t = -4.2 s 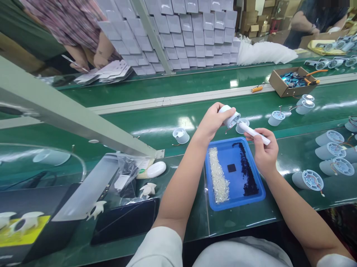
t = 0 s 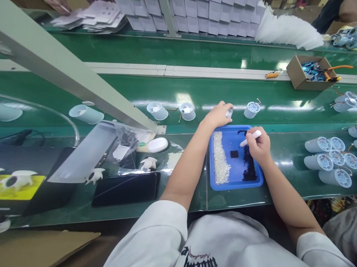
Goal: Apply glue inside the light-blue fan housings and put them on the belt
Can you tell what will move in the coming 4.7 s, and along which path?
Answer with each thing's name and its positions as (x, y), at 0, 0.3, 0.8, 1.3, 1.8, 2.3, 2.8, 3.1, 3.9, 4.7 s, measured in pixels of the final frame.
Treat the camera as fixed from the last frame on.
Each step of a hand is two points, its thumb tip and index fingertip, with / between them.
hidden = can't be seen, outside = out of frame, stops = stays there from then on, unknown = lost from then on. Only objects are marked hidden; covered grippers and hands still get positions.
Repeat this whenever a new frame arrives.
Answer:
white pen-shaped applicator: (251, 138) (259, 133) (258, 133) (261, 133) (264, 130) (267, 126) (253, 127) (255, 126) (245, 134) (257, 132)
light-blue fan housing: (229, 113) (225, 93) (219, 81) (229, 90) (239, 100) (250, 106) (252, 108) (255, 105) (246, 113) (246, 113)
light-blue fan housing: (187, 111) (187, 111) (187, 111) (187, 111) (187, 111) (187, 111) (187, 111) (187, 111) (225, 113) (225, 86)
left hand: (230, 122)/(234, 111) (230, 98)/(223, 86) (223, 77)/(206, 79) unknown
right hand: (246, 133)/(247, 138) (255, 126)/(257, 135) (256, 126)/(258, 134) (260, 125)/(261, 133) (263, 132)/(263, 131) (266, 126)/(266, 122) (256, 131)/(244, 132) (256, 130)/(245, 129) (240, 131)/(241, 135) (252, 127)/(256, 133)

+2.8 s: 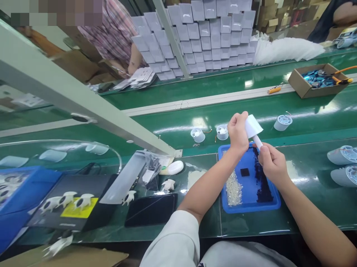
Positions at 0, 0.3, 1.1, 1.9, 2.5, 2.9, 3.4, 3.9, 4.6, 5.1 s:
white pen-shaped applicator: (258, 143) (259, 141) (251, 151) (264, 146) (246, 162) (276, 137) (276, 137) (257, 140) (270, 140) (250, 150)
light-blue fan housing: (252, 126) (255, 124) (277, 131) stops
light-blue fan housing: (223, 132) (223, 132) (232, 131) (227, 110) (232, 104) (250, 115) (253, 118) (252, 120) (266, 120) (227, 131)
left hand: (243, 111)/(238, 125) (250, 113)/(246, 123) (234, 139)/(238, 120) (231, 118)/(229, 105) (230, 95)/(228, 101) (253, 105)/(248, 113) (256, 109)/(251, 114) (254, 102)/(248, 116) (271, 109)/(260, 117) (231, 135)/(229, 126)
right hand: (261, 147)/(251, 148) (260, 146)/(251, 145) (246, 148)/(248, 151) (258, 142)/(263, 148) (241, 160)/(246, 162) (276, 139)/(275, 134) (278, 138)/(274, 133) (257, 144)/(254, 151) (267, 145)/(257, 141) (246, 153)/(252, 151)

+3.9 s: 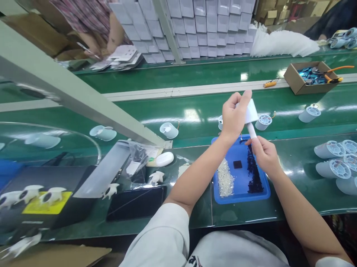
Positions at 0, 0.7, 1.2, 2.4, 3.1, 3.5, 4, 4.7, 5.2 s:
white pen-shaped applicator: (252, 133) (265, 133) (244, 142) (260, 142) (258, 142) (254, 146) (262, 136) (265, 132) (252, 133)
light-blue fan housing: (249, 111) (264, 111) (221, 123) (270, 120) stops
light-blue fan housing: (221, 123) (221, 123) (221, 123) (218, 85) (217, 87) (223, 87) (240, 106) (245, 111) (251, 114)
left hand: (251, 92)/(244, 107) (269, 100)/(257, 108) (225, 128)/(223, 118) (215, 69)/(216, 77) (216, 71)/(211, 81) (222, 71)/(222, 77) (244, 99)/(242, 102) (249, 104)/(243, 106) (252, 95)/(238, 110)
right hand: (252, 136)/(248, 144) (262, 137)/(252, 134) (240, 145)/(246, 144) (256, 137)/(257, 145) (254, 137)/(256, 144) (248, 143)/(251, 150) (264, 137)/(264, 134) (265, 132)/(263, 128) (249, 138)/(244, 137)

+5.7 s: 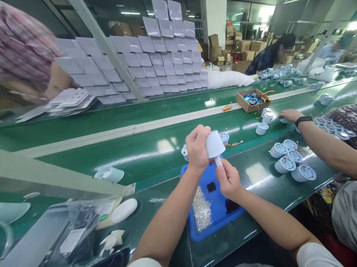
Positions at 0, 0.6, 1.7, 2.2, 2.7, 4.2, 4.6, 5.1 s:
white pen-shaped applicator: (219, 162) hidden (212, 162) (206, 168) (207, 169) (216, 165) (210, 175) (223, 149)
light-blue fan housing: (214, 145) (219, 135) hidden (198, 146) stops
light-blue fan housing: (186, 152) (186, 152) (186, 152) (188, 134) (165, 132) (156, 130) (165, 127) (192, 135)
left hand: (207, 124)/(203, 143) (226, 133)/(217, 133) (193, 157)/(193, 142) (196, 129)/(194, 131) (171, 116)/(170, 123) (164, 111)/(162, 118) (172, 112)/(172, 116) (200, 123)/(200, 129)
right hand: (217, 167)/(206, 165) (221, 156)/(213, 155) (208, 162)/(212, 160) (203, 168)/(205, 168) (203, 169)/(207, 169) (211, 163)/(215, 168) (205, 175)/(210, 179) (223, 154)/(222, 148)

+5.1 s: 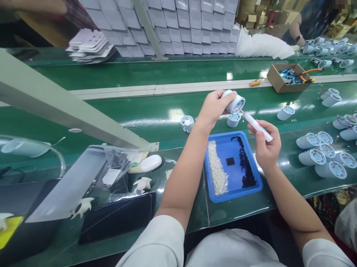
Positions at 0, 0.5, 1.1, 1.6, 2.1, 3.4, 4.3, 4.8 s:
white pen-shaped applicator: (258, 127) (258, 127) (259, 127) (255, 128) (253, 132) (231, 144) (248, 135) (233, 151)
light-blue fan housing: (234, 102) (236, 104) (237, 105) (237, 106) (254, 112) (255, 119) stops
light-blue fan housing: (187, 123) (187, 123) (187, 123) (187, 123) (187, 123) (205, 107) (204, 87) (219, 95)
left hand: (236, 92)/(234, 100) (239, 95)/(236, 101) (240, 95)/(236, 101) (244, 97)/(237, 102) (262, 95)/(251, 109) (211, 110)/(206, 102) (198, 76)/(203, 81) (213, 86)/(217, 90)
right hand: (257, 132)/(257, 125) (259, 130)/(257, 124) (261, 130)/(258, 123) (253, 131)/(249, 124) (253, 136)/(243, 134) (228, 142)/(230, 142) (243, 129)/(248, 136) (228, 149)/(233, 150)

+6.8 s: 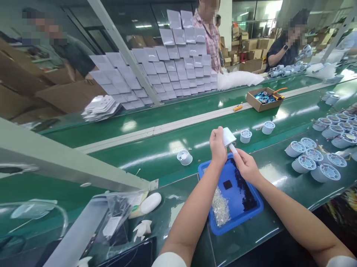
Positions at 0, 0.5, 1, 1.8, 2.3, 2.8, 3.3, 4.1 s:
white pen-shaped applicator: (234, 151) (237, 149) (238, 149) (239, 144) (231, 148) (226, 160) (222, 164) (237, 157)
light-blue fan housing: (228, 136) (237, 135) (233, 135) (215, 139) (209, 149) stops
light-blue fan housing: (185, 157) (185, 157) (185, 157) (185, 157) (181, 147) (176, 138) (155, 141) (142, 162)
left hand: (224, 126)/(219, 135) (237, 128)/(227, 134) (237, 129)/(229, 132) (226, 139)/(215, 134) (215, 155)/(217, 138) (197, 124)/(199, 126) (177, 109)/(185, 113) (193, 114)/(192, 120)
right hand: (233, 153)/(226, 154) (236, 152)/(228, 150) (236, 151)/(228, 149) (236, 147)/(233, 149) (230, 153)/(229, 150) (223, 160)/(225, 159) (220, 163)/(221, 162) (232, 153)/(238, 158)

